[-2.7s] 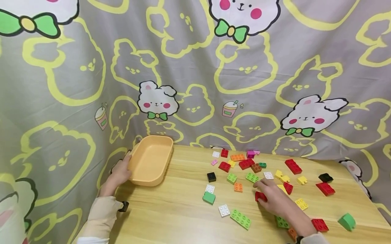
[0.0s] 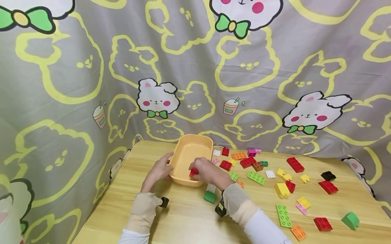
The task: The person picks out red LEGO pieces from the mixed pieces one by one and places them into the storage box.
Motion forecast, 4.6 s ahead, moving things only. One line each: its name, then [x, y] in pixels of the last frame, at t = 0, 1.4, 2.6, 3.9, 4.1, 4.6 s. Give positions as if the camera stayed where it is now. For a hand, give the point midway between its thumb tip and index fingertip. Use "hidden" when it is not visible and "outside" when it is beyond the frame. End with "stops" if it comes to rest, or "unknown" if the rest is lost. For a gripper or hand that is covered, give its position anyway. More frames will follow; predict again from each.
red studded brick: [226, 165] [226, 165] [225, 165] [224, 161] [221, 159] [210, 165]
right hand: [191, 176] [190, 171] [222, 164] [222, 163] [219, 161] [208, 166]

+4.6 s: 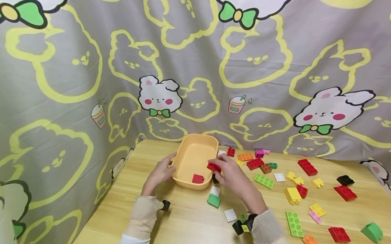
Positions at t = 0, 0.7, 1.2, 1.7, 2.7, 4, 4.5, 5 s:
red studded brick: [214, 167] [191, 168] [183, 171] [182, 176] [185, 176] stops
right hand: [211, 168] [189, 170] [181, 174] [183, 176] [191, 158] [227, 152] [229, 156] [227, 152]

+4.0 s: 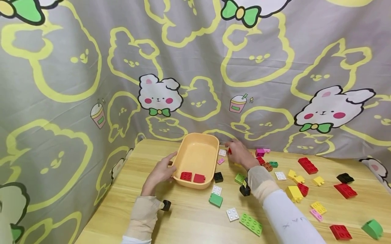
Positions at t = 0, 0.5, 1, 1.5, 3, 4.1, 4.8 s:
small red square brick: [230, 151] [229, 152] [230, 151] [226, 150] [201, 168] [202, 169] [204, 170]
right hand: [228, 152] [230, 155] [228, 152] [225, 150] [201, 167] [200, 167] [241, 173]

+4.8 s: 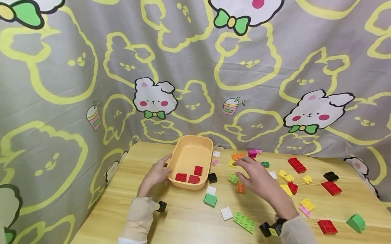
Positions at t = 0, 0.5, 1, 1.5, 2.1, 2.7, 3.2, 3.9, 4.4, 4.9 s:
red studded block: [327, 227] [327, 227] [327, 227] [327, 227] [332, 228] [327, 217] [294, 199] [250, 178] [221, 165] [202, 162]
right hand: [234, 172] [275, 188] [306, 208] [321, 229] [326, 232] [321, 221] [290, 203] [247, 182] [218, 168] [199, 165]

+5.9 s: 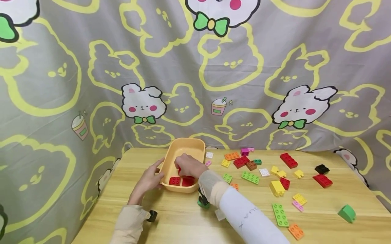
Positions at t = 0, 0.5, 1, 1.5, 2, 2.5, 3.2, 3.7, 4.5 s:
long red brick: [241, 162] [241, 162] [241, 162] [241, 162] [241, 162] [239, 161] [239, 158] [229, 153] [204, 152]
right hand: [179, 173] [178, 172] [189, 162] [229, 156] [237, 164] [236, 165] [234, 162] [224, 156] [200, 154]

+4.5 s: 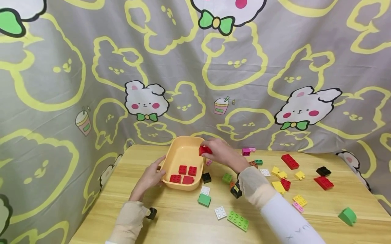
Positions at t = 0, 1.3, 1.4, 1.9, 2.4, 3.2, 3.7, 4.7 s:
long red brick: [206, 150] [188, 158] [189, 159] [190, 162] stops
right hand: [201, 153] [189, 160] [189, 161] [188, 161] [197, 154] [262, 164] [286, 177] [284, 186]

